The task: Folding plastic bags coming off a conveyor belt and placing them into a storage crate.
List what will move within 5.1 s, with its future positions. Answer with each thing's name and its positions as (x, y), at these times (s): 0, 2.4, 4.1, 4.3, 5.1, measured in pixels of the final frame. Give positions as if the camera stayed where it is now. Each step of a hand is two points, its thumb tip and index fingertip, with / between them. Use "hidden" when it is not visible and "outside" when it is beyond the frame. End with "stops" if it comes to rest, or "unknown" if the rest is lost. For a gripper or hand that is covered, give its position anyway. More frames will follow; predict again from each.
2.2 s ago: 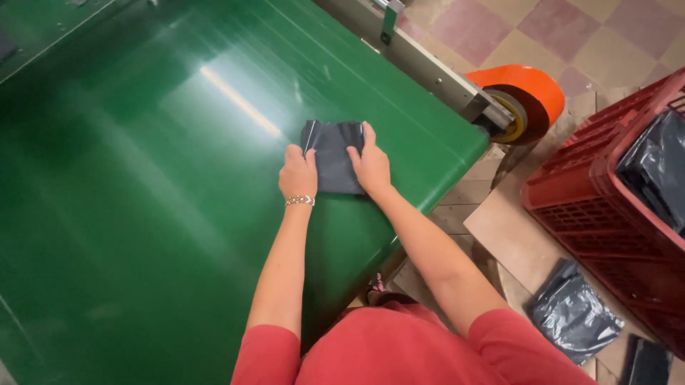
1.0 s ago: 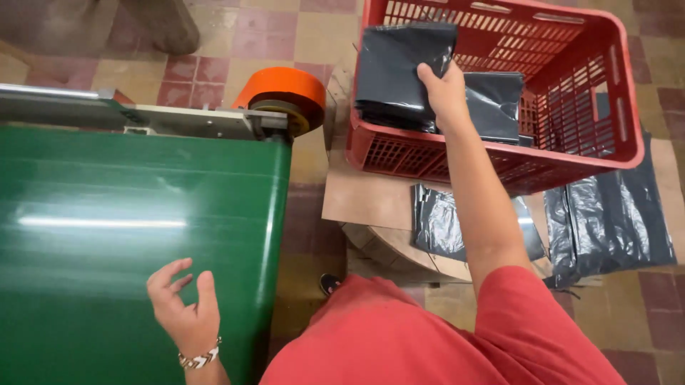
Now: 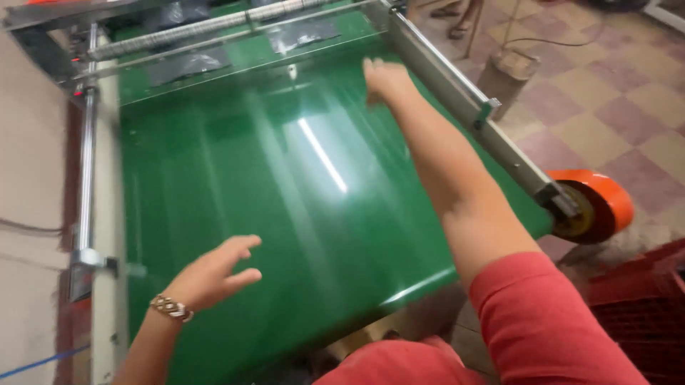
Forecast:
black plastic bag: (303, 34) (303, 34) (303, 34) (303, 34) (386, 178)
left hand: (257, 274)/(257, 240) outside (266, 241)/(293, 214) (266, 215)/(284, 185) (415, 287)/(407, 241)
right hand: (371, 94)/(372, 66) (265, 155)/(249, 161) unknown

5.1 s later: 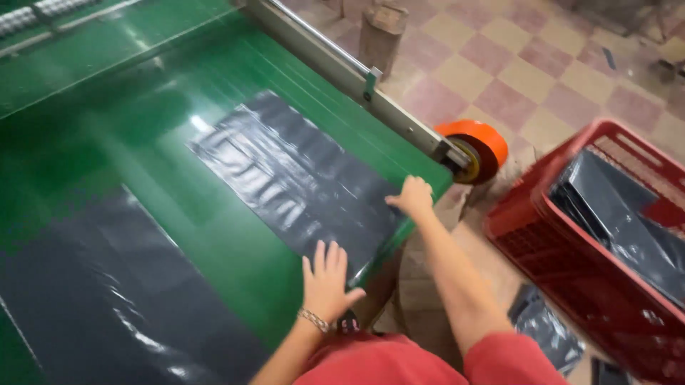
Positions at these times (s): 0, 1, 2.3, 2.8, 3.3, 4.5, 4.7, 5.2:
black plastic bag: (300, 184) (298, 182) (283, 177) (302, 192) (308, 194) (327, 199) stops
black plastic bag: (123, 305) (123, 305) (123, 305) (123, 305) (123, 305) (123, 305) (123, 305) (130, 345)
left hand: (362, 293)/(341, 250) (323, 267)/(314, 266) (289, 183)/(282, 180) (236, 218)/(251, 210) (314, 209)/(294, 190) (308, 210)/(292, 214) (296, 306)/(260, 288) outside/(235, 378)
right hand: (387, 198)/(409, 184) (410, 187)/(387, 178) (289, 130)/(289, 122) (351, 171)/(344, 169) (295, 201)/(289, 176) (363, 208)/(364, 206) (309, 278)/(303, 273) (267, 373)/(233, 352)

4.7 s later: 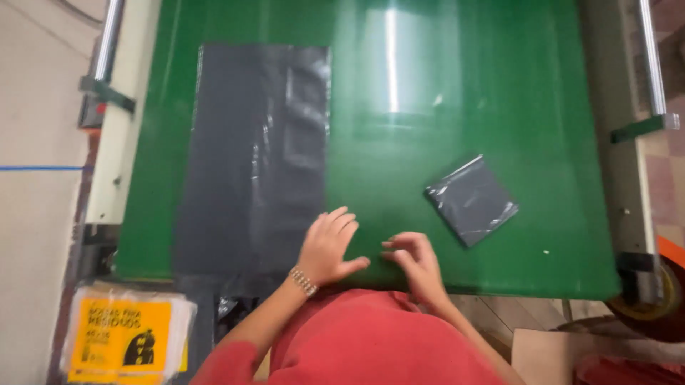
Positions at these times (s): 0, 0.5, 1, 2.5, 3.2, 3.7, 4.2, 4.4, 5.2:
black plastic bag: (257, 166) (259, 170) (252, 173) (282, 111) (263, 136) (277, 159) (284, 155) (282, 146) (425, 190)
left hand: (371, 263)/(358, 222) (271, 290)/(287, 261) (205, 279)/(210, 270) (245, 67)/(238, 58) (205, 142)/(185, 114) (249, 191)/(247, 195) (256, 134)/(245, 137) (258, 129)/(248, 126) (428, 174)/(418, 164)
right hand: (398, 252)/(397, 243) (309, 284)/(303, 248) (282, 269)/(281, 264) (309, 58)/(317, 47) (303, 156)/(295, 152) (247, 204)/(237, 190) (300, 165)/(298, 166) (300, 156)/(296, 158) (456, 216)/(496, 211)

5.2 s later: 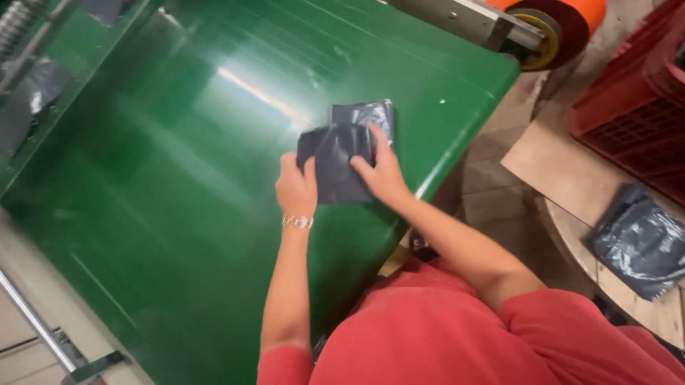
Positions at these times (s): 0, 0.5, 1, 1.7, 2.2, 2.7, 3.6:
black plastic bag: (364, 120) (365, 138) (371, 145) (551, 291) outside outside outside
black plastic bag: (336, 164) (357, 141) (362, 144) (532, 281) outside outside outside
left hand: (309, 161)/(297, 163) (344, 125)/(331, 134) (357, 130)/(344, 127) (569, 271)/(565, 256) outside outside (629, 237)/(618, 233)
right hand: (352, 162)/(370, 127) (381, 128)/(400, 97) (383, 142)/(400, 91) (614, 300)/(615, 294) outside outside (682, 302)/(683, 282)

